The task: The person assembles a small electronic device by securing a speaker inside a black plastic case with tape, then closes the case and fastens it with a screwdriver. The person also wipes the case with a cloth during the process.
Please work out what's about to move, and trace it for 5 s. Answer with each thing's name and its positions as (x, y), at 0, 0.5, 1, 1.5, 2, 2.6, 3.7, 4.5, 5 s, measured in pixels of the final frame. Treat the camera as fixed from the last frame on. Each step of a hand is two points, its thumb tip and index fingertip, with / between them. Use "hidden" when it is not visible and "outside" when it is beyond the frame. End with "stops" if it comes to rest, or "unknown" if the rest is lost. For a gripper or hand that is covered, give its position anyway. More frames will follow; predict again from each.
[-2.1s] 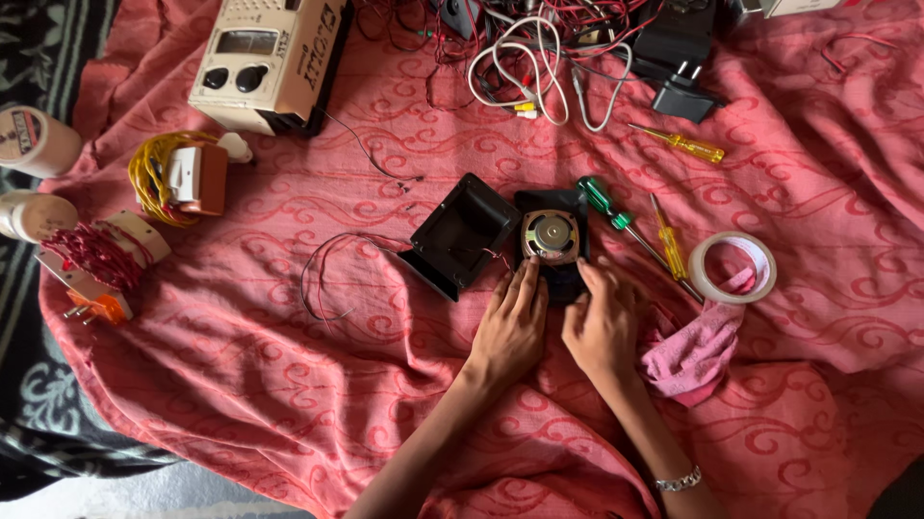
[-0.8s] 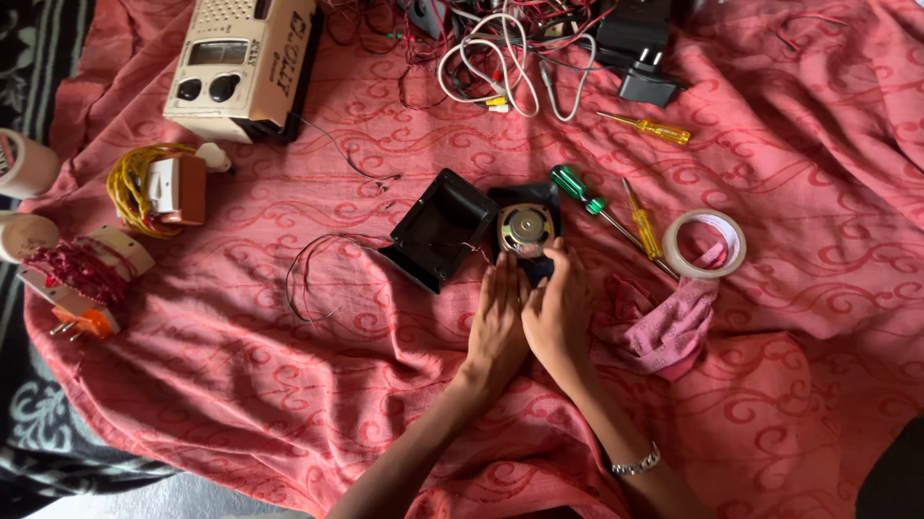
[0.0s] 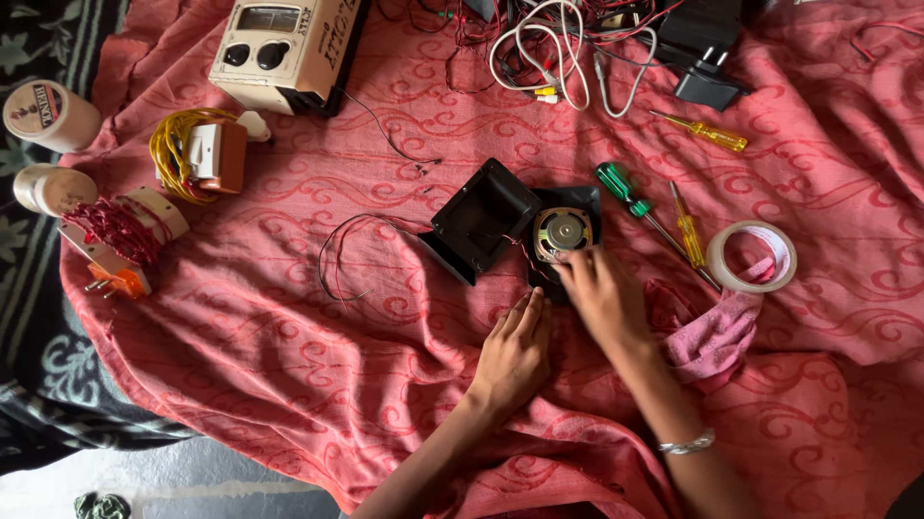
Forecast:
roll of clear tape: (751, 258) (751, 258) (751, 258) (760, 266) (783, 295) hidden (574, 371) stops
yellow screwdriver: (687, 232) (687, 232) (687, 232) (687, 232) (687, 232) (687, 232) (687, 232) (765, 306) (657, 352)
left hand: (541, 343)/(542, 299) (551, 335)/(544, 297) (557, 334)/(564, 290) (775, 262)/(808, 231) (797, 311)/(786, 273) (726, 338)/(691, 338) (618, 339)/(637, 321) (597, 369)/(635, 305) (596, 367)/(640, 305)
right hand: (556, 266)/(574, 261) (543, 272)/(548, 272) (767, 282)/(794, 250) (821, 294)/(837, 284) (840, 323)/(846, 300) (768, 322)/(774, 291) (641, 306)/(637, 270) (737, 304)/(756, 288) (644, 352)/(657, 338)

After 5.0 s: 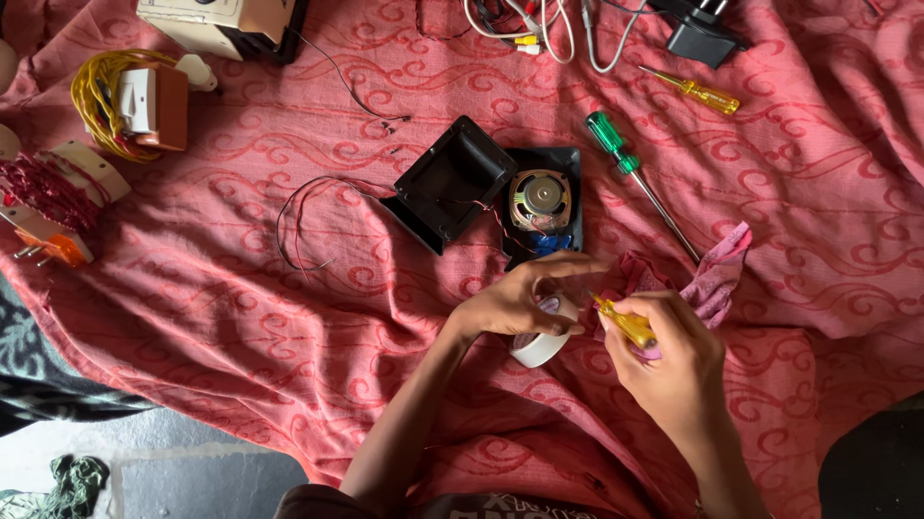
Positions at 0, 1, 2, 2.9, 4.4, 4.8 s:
roll of clear tape: (544, 332) (541, 332) (539, 334) (801, 230) stops
yellow screwdriver: (622, 320) (625, 329) (761, 155) stops
left hand: (561, 333)/(609, 271) (568, 336)/(608, 271) (575, 326)/(602, 242) (546, 275)/(554, 268) (522, 220)/(512, 206) (524, 217)/(510, 200)
right hand: (609, 320)/(623, 306) (614, 332)/(635, 320) (545, 351)/(576, 280) (583, 257)/(588, 228) (566, 216)/(571, 216) (574, 218)/(605, 210)

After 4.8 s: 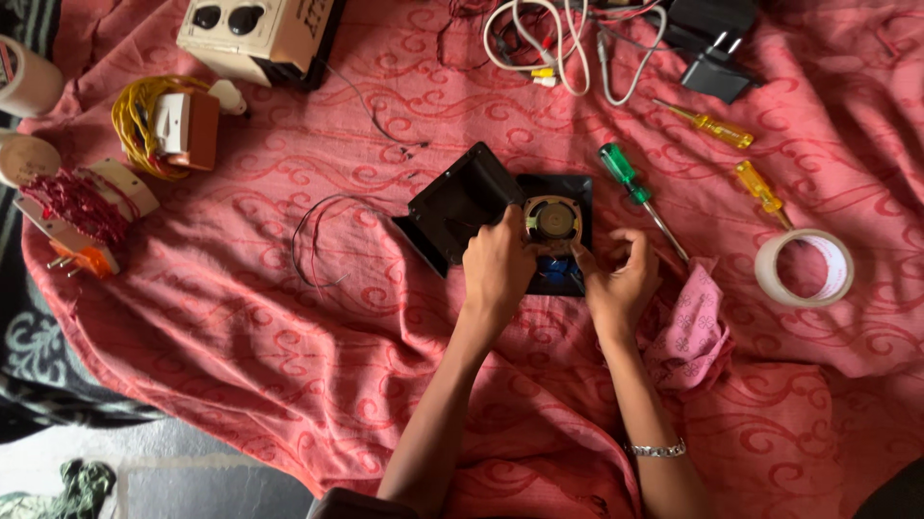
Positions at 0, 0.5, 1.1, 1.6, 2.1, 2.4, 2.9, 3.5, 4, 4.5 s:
black case half with speaker: (554, 231) (560, 228) (567, 230) (566, 226) (573, 226) (573, 225) (575, 225) (582, 243) (571, 253) (568, 255)
left hand: (532, 247)/(518, 230) (539, 283)/(548, 245) (539, 256)/(546, 245) (542, 257)/(545, 248) (541, 267)/(550, 244) (550, 280)/(556, 240) (553, 288)/(561, 244) (528, 290)/(548, 250) (541, 300)/(548, 259) (544, 299)/(546, 260)
right hand: (581, 250)/(611, 244) (580, 291)/(583, 248) (594, 258)/(596, 241) (600, 251)/(594, 248) (593, 263)/(586, 250) (583, 281)/(576, 241) (575, 281)/(578, 243) (587, 304)/(580, 257) (580, 310)/(571, 270) (568, 272)/(586, 233)

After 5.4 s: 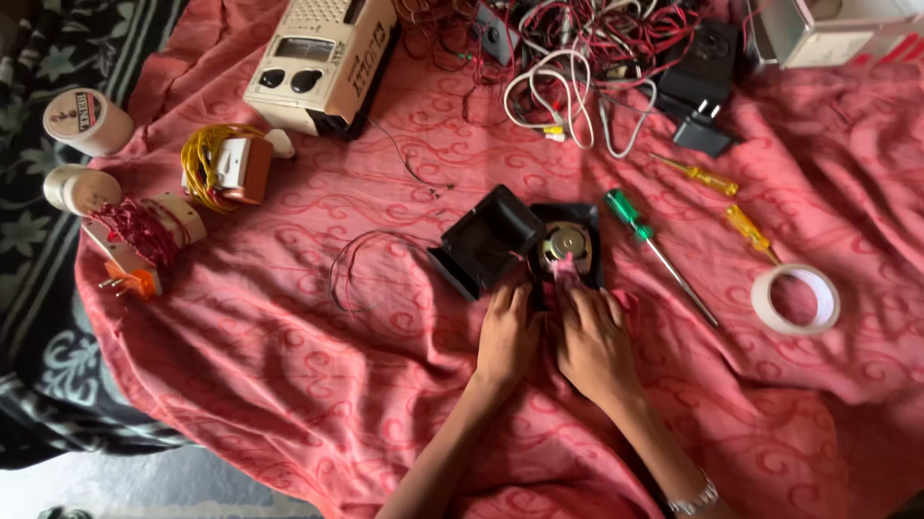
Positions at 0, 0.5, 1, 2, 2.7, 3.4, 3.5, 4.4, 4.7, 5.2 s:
black plastic case shell: (487, 241) (487, 241) (487, 241) (507, 286) (519, 277) (513, 277) (505, 278) (494, 234) (495, 227) (494, 213)
pink cloth: (580, 290) (577, 278) (596, 299) (515, 205) (531, 238) (494, 210) (484, 228) (529, 261) (513, 249) (473, 212)
left hand: (538, 314)/(527, 282) (527, 312)/(533, 299) (533, 313)/(536, 305) (503, 242)/(523, 225) (488, 220)/(523, 210) (476, 226)/(513, 217) (475, 225)/(512, 218) (452, 199)/(484, 179) (457, 197)/(489, 177) (462, 195)/(491, 178)
right hand: (568, 323)/(565, 291) (556, 309)/(544, 277) (609, 299)/(604, 267) (515, 234)/(528, 198) (552, 245)/(540, 227) (516, 223)/(519, 210) (521, 265)/(507, 230) (528, 299)/(531, 283) (518, 274)/(521, 259) (478, 228)/(481, 210)

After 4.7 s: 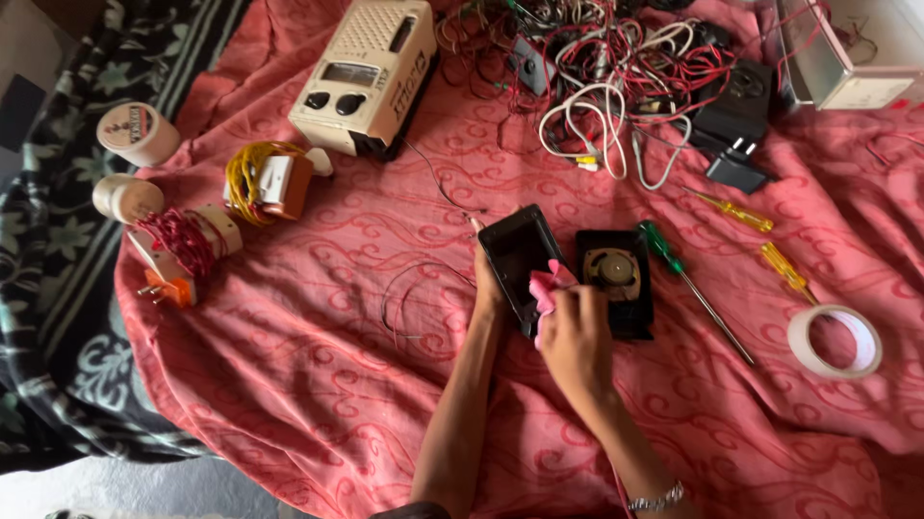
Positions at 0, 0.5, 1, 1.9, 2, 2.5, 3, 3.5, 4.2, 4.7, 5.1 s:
pink cloth: (550, 290) (513, 253) (510, 255) (509, 278) (509, 281) (619, 241) (644, 252) (647, 327) (634, 336) (648, 364) (660, 373)
right hand: (549, 312)/(552, 298) (510, 267)/(513, 249) (528, 247)/(532, 242) (522, 290)/(516, 278) (521, 280)/(513, 274) (592, 260)/(598, 259) (642, 274)/(655, 246) (646, 324)/(652, 310) (609, 285)/(631, 260) (638, 356)/(644, 343) (697, 272)/(701, 270)

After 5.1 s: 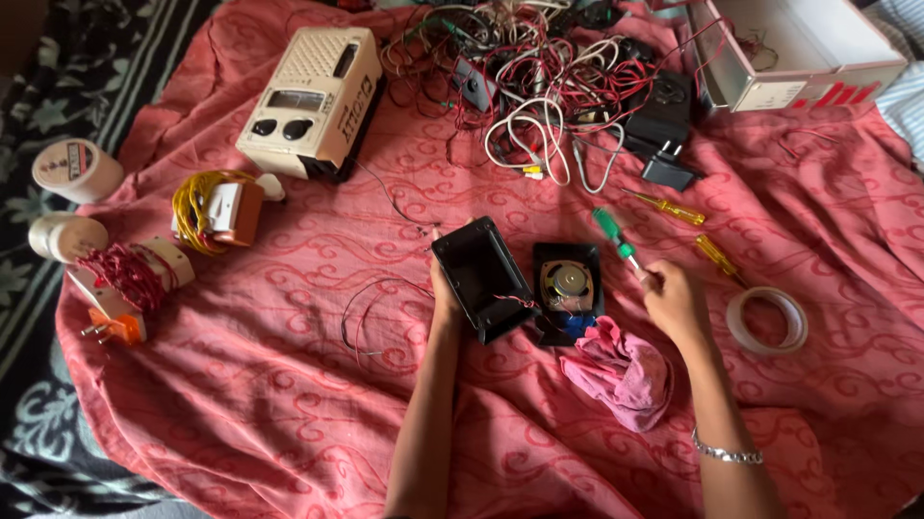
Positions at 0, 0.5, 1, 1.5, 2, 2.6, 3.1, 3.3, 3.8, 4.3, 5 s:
black plastic case shell: (484, 278) (480, 273) (480, 271) (479, 269) (477, 272) (480, 276) (479, 270) (478, 271) (480, 273) (518, 293) (520, 313)
green-handled screwdriver: (634, 262) (630, 222) (625, 218) (620, 228) (604, 233) stops
pink cloth: (618, 372) (618, 372) (618, 372) (618, 372) (642, 362) (623, 305) (583, 319) (581, 314) (651, 302) (666, 297) (666, 297)
left hand: (430, 234)/(469, 219) (431, 231)/(471, 216) (430, 228)/(470, 215) (429, 228)/(470, 215) (426, 230)/(467, 216) (429, 234)/(467, 218) (428, 232)/(466, 217) (430, 231)/(469, 217) (430, 228)/(467, 218) (525, 229)/(506, 244) (527, 248)/(503, 259)
right hand: (638, 269)/(642, 267) (622, 230)/(619, 233) (614, 223)/(613, 227) (615, 231)/(621, 237) (638, 340)/(631, 321) (603, 306)/(610, 297) (583, 303)/(577, 306) (581, 312)/(583, 309) (611, 323)/(626, 290) (554, 359)/(566, 307) (589, 331)/(578, 317)

